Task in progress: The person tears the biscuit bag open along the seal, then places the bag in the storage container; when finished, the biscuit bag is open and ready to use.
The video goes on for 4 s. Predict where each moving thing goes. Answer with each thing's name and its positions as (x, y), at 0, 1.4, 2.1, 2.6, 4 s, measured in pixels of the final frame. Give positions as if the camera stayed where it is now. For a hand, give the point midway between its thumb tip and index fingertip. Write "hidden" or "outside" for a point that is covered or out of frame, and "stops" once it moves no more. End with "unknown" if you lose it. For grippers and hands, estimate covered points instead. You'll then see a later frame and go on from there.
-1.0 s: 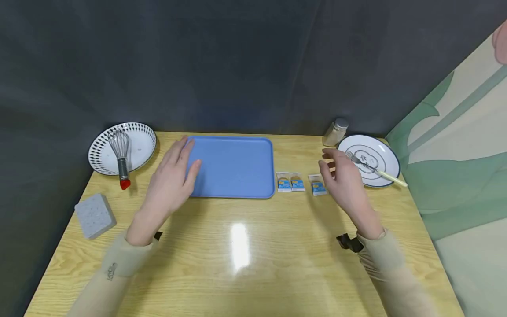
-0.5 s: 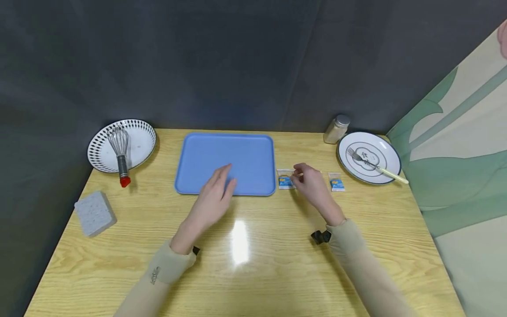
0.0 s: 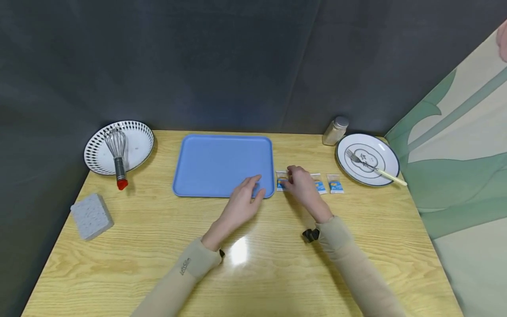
small blue biscuit bag: (282, 181) (276, 182) (267, 192) (267, 194) (262, 195)
right hand: (291, 176) (284, 179) (276, 189) (276, 193) (274, 185)

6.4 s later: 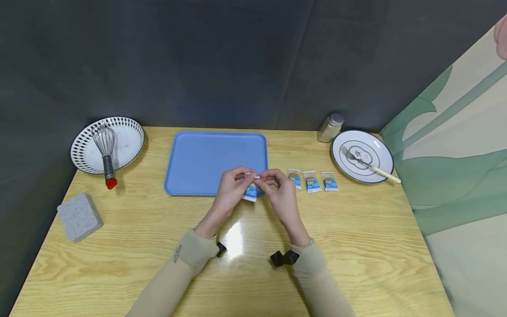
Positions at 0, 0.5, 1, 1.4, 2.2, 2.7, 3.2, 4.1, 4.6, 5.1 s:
left hand: (262, 174) (262, 180) (262, 179) (259, 182) (262, 178) (264, 177) (264, 179) (262, 175) (260, 175) (258, 185)

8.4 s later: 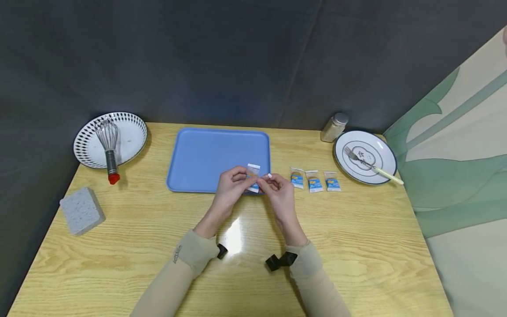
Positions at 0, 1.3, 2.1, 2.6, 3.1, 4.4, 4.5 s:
left hand: (261, 176) (260, 177) (252, 174) (253, 180) (256, 177) (260, 165) (268, 166)
right hand: (264, 181) (263, 180) (270, 174) (270, 177) (274, 174) (306, 166) (311, 167)

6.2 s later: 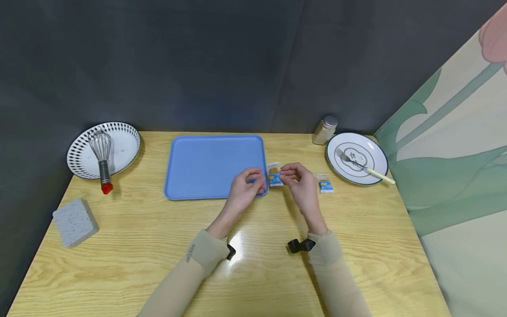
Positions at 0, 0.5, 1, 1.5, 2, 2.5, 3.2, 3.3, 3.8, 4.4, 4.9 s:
small blue biscuit bag: (274, 174) (262, 184) (258, 189) (253, 191) (253, 191) (250, 191) (251, 192) (251, 192) (251, 192) (252, 186) (250, 183)
left hand: (270, 174) (268, 172) (268, 177) (268, 180) (267, 181) (265, 181) (265, 181) (265, 182) (262, 182) stops
right hand: (285, 172) (275, 183) (271, 180) (269, 183) (267, 183) (265, 182) (265, 184) (266, 185) (265, 184) (265, 177) (262, 180)

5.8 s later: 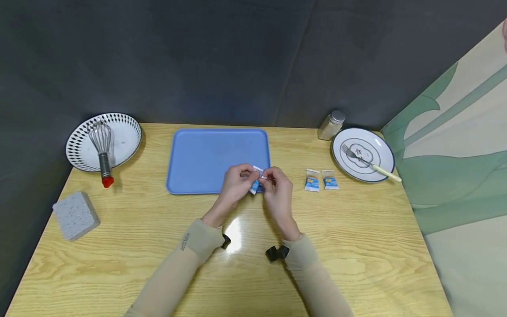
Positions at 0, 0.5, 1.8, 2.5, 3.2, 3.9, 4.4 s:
small blue biscuit bag: (256, 180) (253, 177) (251, 177) (254, 176) (250, 163) stops
left hand: (265, 174) (262, 171) (259, 172) (262, 168) (250, 159) (248, 160) (247, 163)
right hand: (266, 178) (263, 180) (257, 188) (265, 171) (266, 168) (268, 157) (267, 158)

